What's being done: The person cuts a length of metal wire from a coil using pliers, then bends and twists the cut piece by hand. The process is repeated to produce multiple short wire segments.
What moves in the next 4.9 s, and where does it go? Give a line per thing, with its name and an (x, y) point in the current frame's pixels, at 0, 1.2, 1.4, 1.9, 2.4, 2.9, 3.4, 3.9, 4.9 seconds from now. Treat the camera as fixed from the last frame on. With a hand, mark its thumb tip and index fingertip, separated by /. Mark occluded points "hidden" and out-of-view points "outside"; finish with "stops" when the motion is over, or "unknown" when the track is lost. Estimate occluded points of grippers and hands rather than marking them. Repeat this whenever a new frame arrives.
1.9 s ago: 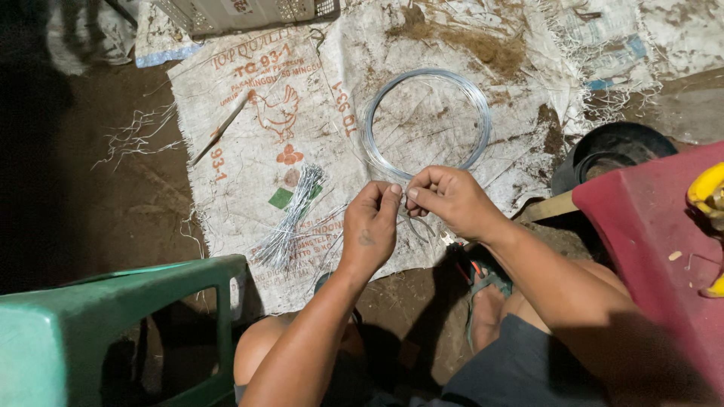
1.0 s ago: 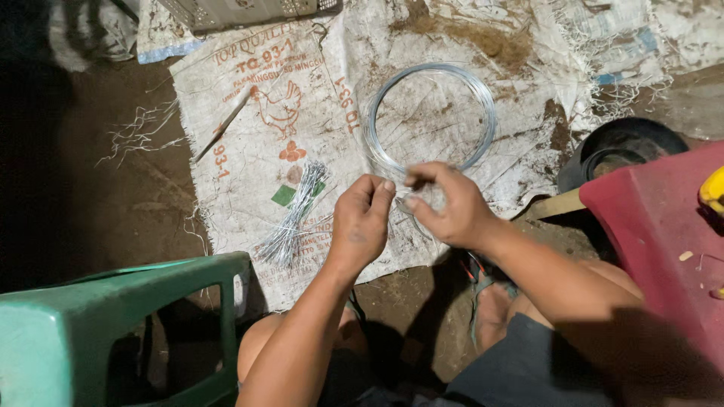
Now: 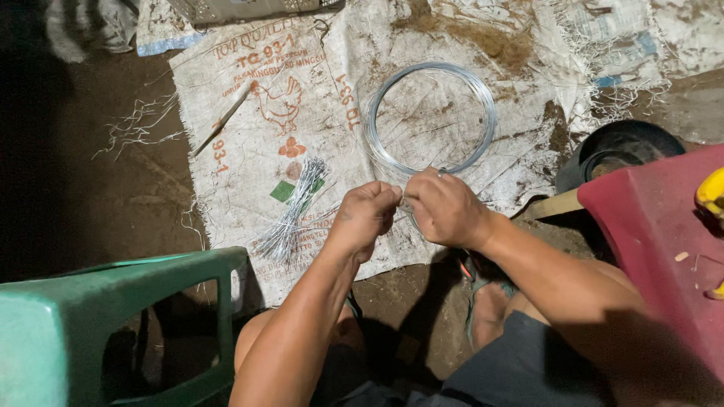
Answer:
short piece of thin silver wire: (403, 198) (411, 196) (408, 195) (423, 186) (409, 185) (381, 192) (385, 194) (390, 200) (368, 199)
left hand: (399, 188)/(397, 202) (405, 192)/(402, 200) (403, 186)/(403, 203) (412, 201)/(420, 188) (398, 179)/(401, 177) (367, 166)/(372, 169) (370, 175)/(372, 172) (383, 184)/(380, 184) (342, 165)/(348, 169)
right hand: (415, 197)/(412, 191) (414, 197)/(413, 203) (411, 198)/(411, 201) (425, 192)/(428, 200) (408, 191)/(403, 185) (397, 208)/(385, 206) (405, 201)/(390, 202) (395, 204)/(389, 192) (378, 211)/(369, 211)

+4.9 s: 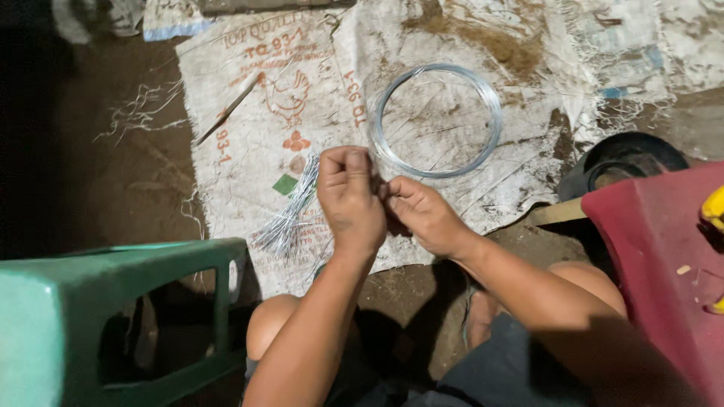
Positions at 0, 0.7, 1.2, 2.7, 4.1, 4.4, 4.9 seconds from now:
short piece of thin silver wire: (380, 188) (337, 206) (301, 205) (284, 204) (427, 198) (433, 198) (432, 201)
left hand: (356, 151)/(362, 156) (244, 150)/(259, 160) (160, 149)/(181, 152) (140, 157)/(158, 159) (419, 201)/(419, 197) (425, 206)/(423, 200) (427, 204)/(423, 206)
right hand: (390, 200)/(380, 199) (376, 224)/(372, 234) (376, 233)/(373, 238) (395, 235)/(398, 242) (437, 200)/(441, 204) (440, 200)/(439, 198) (443, 203)/(443, 197)

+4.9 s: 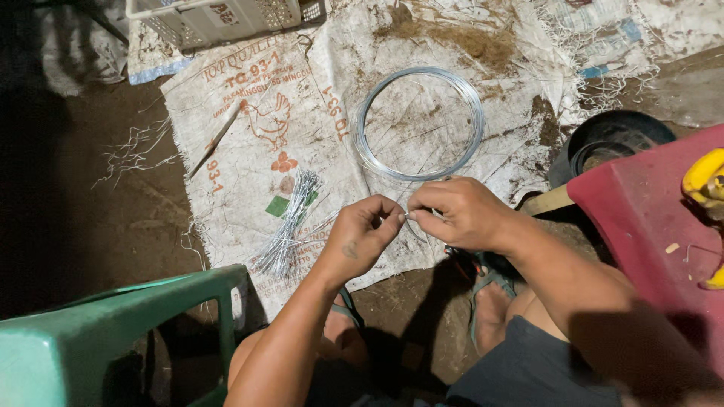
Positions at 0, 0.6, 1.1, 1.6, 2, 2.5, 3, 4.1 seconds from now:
short piece of thin silver wire: (406, 216) (412, 208) (410, 197) (412, 197) (410, 195) (384, 206) (353, 220) (346, 206)
left hand: (401, 219)/(399, 221) (407, 219)/(407, 209) (405, 205)/(405, 210) (406, 205)/(405, 210) (404, 203)/(400, 202) (359, 171)/(359, 169) (298, 157)/(298, 163) (285, 154)/(305, 152)
right hand: (415, 217)/(415, 211) (419, 210)/(419, 209) (425, 200)/(424, 192) (426, 198)/(425, 193) (423, 199)/(421, 193) (393, 212)/(391, 213) (373, 235)/(369, 236) (375, 229)/(366, 231)

